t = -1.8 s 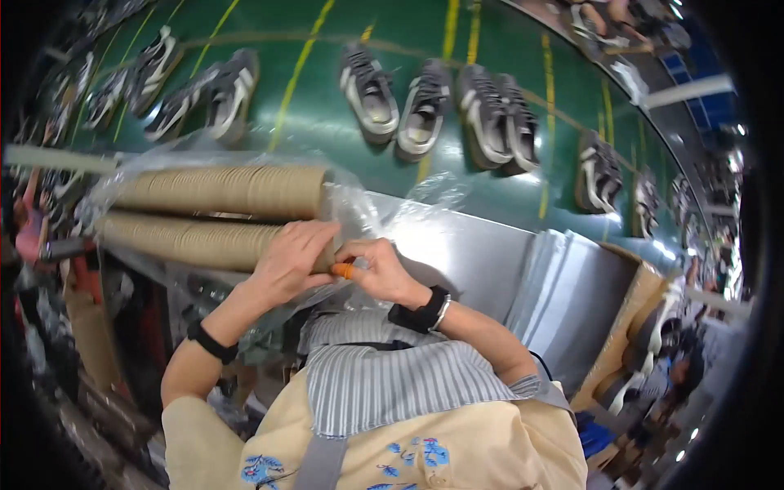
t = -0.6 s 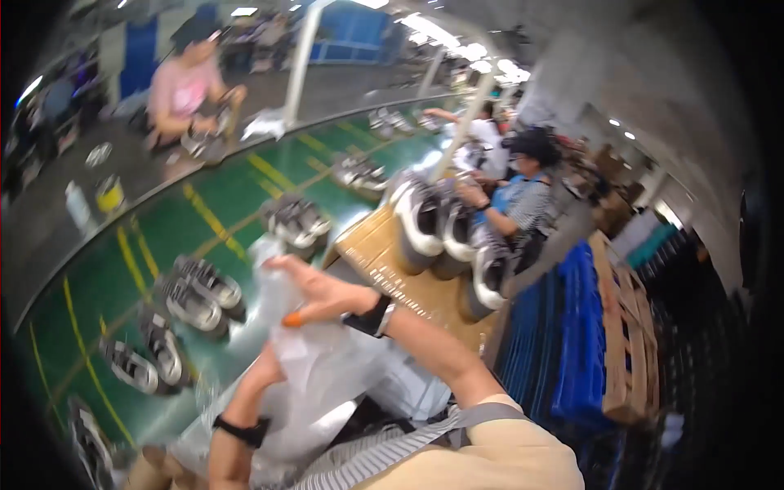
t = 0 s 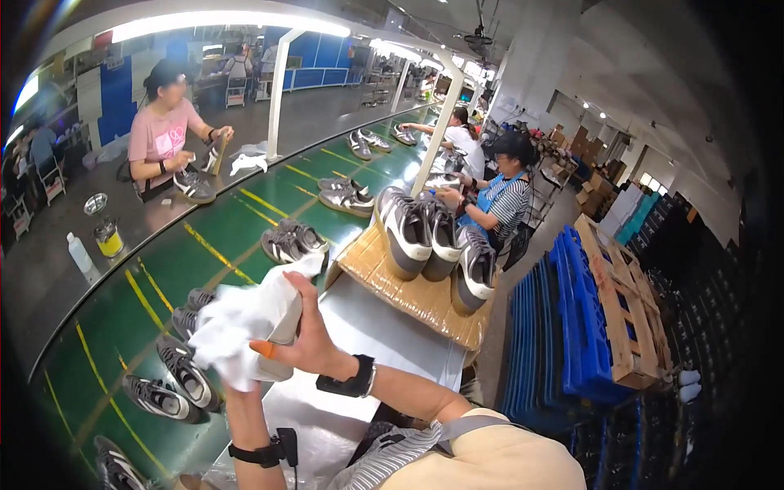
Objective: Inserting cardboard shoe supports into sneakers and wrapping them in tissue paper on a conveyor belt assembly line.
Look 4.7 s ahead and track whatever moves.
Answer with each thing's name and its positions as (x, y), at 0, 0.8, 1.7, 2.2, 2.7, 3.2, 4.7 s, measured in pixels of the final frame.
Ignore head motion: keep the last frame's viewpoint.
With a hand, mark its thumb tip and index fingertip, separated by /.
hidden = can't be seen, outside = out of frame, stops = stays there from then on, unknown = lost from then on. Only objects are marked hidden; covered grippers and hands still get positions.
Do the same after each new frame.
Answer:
grey sneaker with white stripes: (304, 240) (304, 240) (227, 305) (239, 295) hidden hidden (260, 260)
brown cardboard shoe support: (276, 321) (249, 323) hidden hidden hidden hidden hidden
left hand: (232, 326)/(243, 308) (245, 329)/(239, 317) (235, 302)/(231, 298) (231, 327)/(227, 324) (256, 480)/(243, 479) outside unknown
right hand: (257, 336)/(284, 278) (276, 334)/(257, 308) (249, 317)/(243, 299) (254, 304)/(241, 283) (182, 371)/(152, 362) unknown

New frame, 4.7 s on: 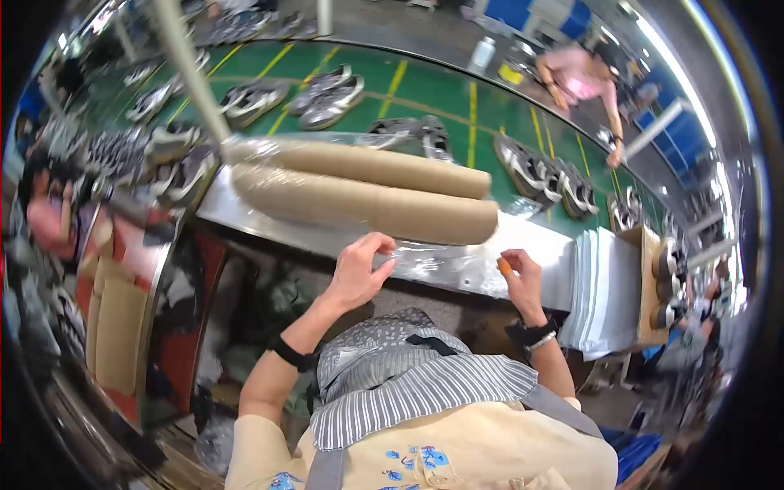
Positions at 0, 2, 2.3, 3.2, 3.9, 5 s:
grey sneaker with white stripes: (392, 135) (392, 135) (392, 135) (392, 135) (392, 135) (563, 146)
grey sneaker with white stripes: (435, 138) (435, 138) (435, 138) (435, 138) (599, 162) (575, 159)
brown cardboard shoe support: hidden (596, 227) (603, 210) (615, 225) (589, 217) hidden
white tissue paper sheet: hidden (600, 259) (604, 245) (615, 222) (588, 214) hidden
left hand: (391, 261)/(389, 247) (595, 248)/(595, 232) (591, 245)/(596, 237) (615, 226)/(610, 219) (570, 192)/(579, 182) (505, 190)/(512, 184)
right hand: (498, 260)/(500, 254) (604, 248)/(604, 242) (619, 219)/(627, 193) (625, 206)/(631, 208) (596, 221)/(593, 220) (533, 188)/(537, 183)

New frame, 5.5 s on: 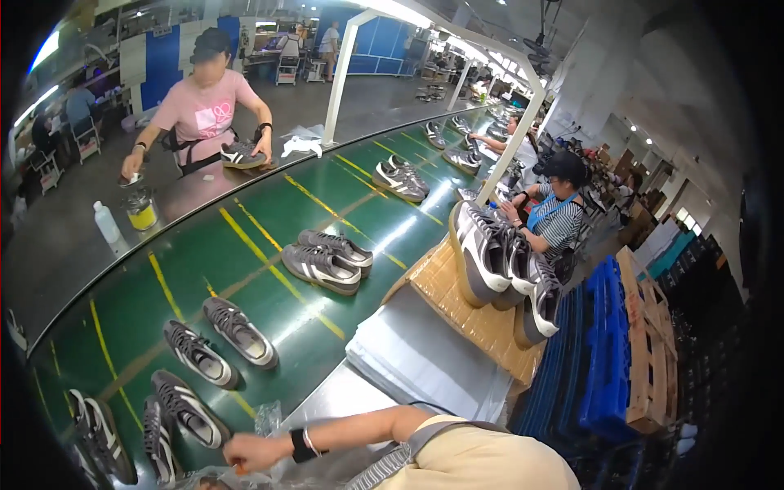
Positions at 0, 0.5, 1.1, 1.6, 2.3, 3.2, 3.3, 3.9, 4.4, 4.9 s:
grey sneaker with white stripes: (201, 353) (201, 353) (201, 353) (201, 353) (201, 353) (201, 353) (201, 353) (201, 353) (201, 334) (210, 318)
brown cardboard shoe support: hidden outside (324, 478) (313, 364) (333, 359) (312, 358) (321, 364) (300, 371) (269, 342) hidden
white tissue paper sheet: hidden hidden (424, 378) (374, 371) (309, 369) (278, 382) (280, 377) (295, 368) (262, 342) hidden
left hand: outside outside/(197, 484) (323, 481)/(318, 465) (327, 389)/(311, 364) (300, 395)/(304, 349) (283, 365)/(283, 344) (272, 359)/(272, 334) (326, 397)/(310, 371) (222, 331)/(210, 315) (233, 318)/(230, 312)
right hand: (239, 470)/(238, 463) outside (382, 357)/(382, 330) (350, 369)/(339, 353) (318, 366)/(373, 312) (328, 350)/(380, 308) (327, 378)/(376, 319) (286, 377)/(284, 338) (275, 339)/(274, 327) (252, 340)/(242, 319)

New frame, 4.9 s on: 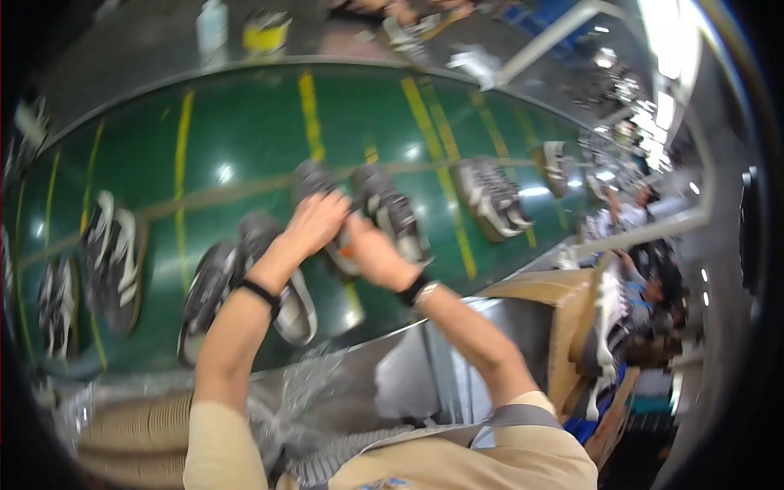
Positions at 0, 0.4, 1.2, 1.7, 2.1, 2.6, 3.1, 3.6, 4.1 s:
grey sneaker with white stripes: (323, 211) (332, 225) (346, 221) stops
grey sneaker with white stripes: (206, 298) (206, 298) (221, 302) (229, 310) stops
grey sneaker with white stripes: (277, 277) (277, 277) (275, 265) (260, 276) stops
brown cardboard shoe support: hidden hidden hidden (195, 430) (213, 435) (372, 473) (419, 383) (435, 383) (388, 427)
white tissue paper sheet: hidden hidden hidden hidden hidden (464, 374) (447, 386) (415, 386) (368, 344)
left hand: (342, 217)/(341, 208) (343, 233)/(339, 225) (201, 307)/(188, 290) (208, 449)/(192, 416) (208, 453)/(183, 416) (367, 479)/(370, 462) (428, 399)/(427, 368) (393, 469)/(406, 429) (350, 455)/(366, 401)
right hand: (348, 251)/(351, 223) (345, 244)/(362, 220) (297, 285)/(305, 267) (212, 429)/(210, 422) (236, 439)/(242, 438) (467, 367)/(475, 353) (452, 409)/(469, 385) (407, 388)/(457, 355) (447, 440)/(529, 389)

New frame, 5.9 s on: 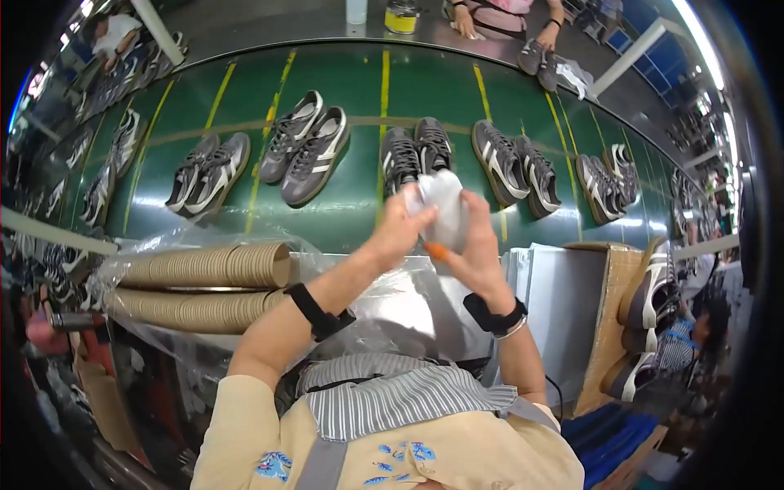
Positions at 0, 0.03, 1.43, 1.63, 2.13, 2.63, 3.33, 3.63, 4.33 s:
grey sneaker with white stripes: (399, 162) (399, 162) (401, 172) (401, 175) (411, 178) stops
brown cardboard shoe support: (443, 213) (445, 211) (410, 195) hidden hidden hidden hidden hidden hidden
white tissue paper sheet: (441, 208) (442, 205) (416, 206) hidden hidden hidden hidden hidden hidden
brown cardboard shoe support: hidden hidden hidden hidden hidden (253, 306) (407, 347) (483, 309) (506, 264)
white tissue paper sheet: hidden hidden hidden hidden hidden hidden (523, 311) (506, 318) (511, 292)
left hand: (439, 208)/(443, 192) (436, 196)/(439, 181) (409, 177)/(403, 161) (414, 179)/(411, 164) (321, 208)/(328, 195) (257, 334)/(256, 289) (398, 367)/(413, 350) (473, 328)/(476, 310) (506, 310)/(520, 276)
right hand: (437, 236)/(467, 194) (433, 241)/(466, 196) (414, 201)/(421, 186) (416, 194)/(422, 186) (389, 229)/(395, 215) (259, 316)/(264, 313) (519, 317)/(537, 301) (492, 304)/(509, 281) (512, 264)/(539, 230)

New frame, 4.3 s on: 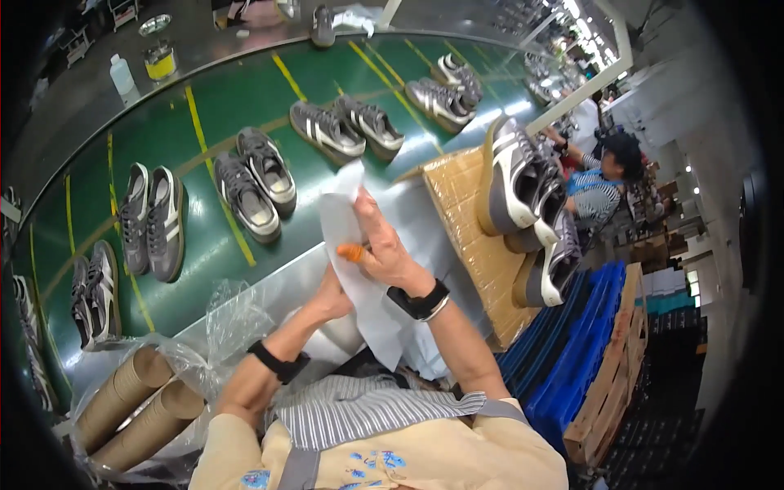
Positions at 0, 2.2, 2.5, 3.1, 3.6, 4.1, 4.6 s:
grey sneaker with white stripes: (267, 170) (275, 145) (265, 146) (254, 121) stops
grey sneaker with white stripes: (135, 218) (135, 218) (135, 218) (149, 198) (171, 174) (167, 185) (167, 185)
grey sneaker with white stripes: (165, 223) (165, 223) (165, 223) (181, 216) (161, 217) (152, 231) (152, 231)
brown cardboard shoe support: (345, 239) (300, 163) hidden hidden hidden hidden hidden
white tissue paper sheet: (361, 263) (300, 161) hidden hidden hidden hidden hidden
left hand: (371, 279)/(367, 241) (289, 152)/(284, 139) (288, 153)/(285, 145) (164, 190)/(153, 182) (185, 194)/(191, 173) (191, 156)/(225, 163) (188, 232)/(236, 218)
right hand: (345, 240)/(350, 196) (303, 171)/(317, 150) (293, 174)/(298, 159) (292, 177)/(305, 153) (246, 154)/(258, 126) (205, 149)/(244, 98) (205, 192)/(216, 138)

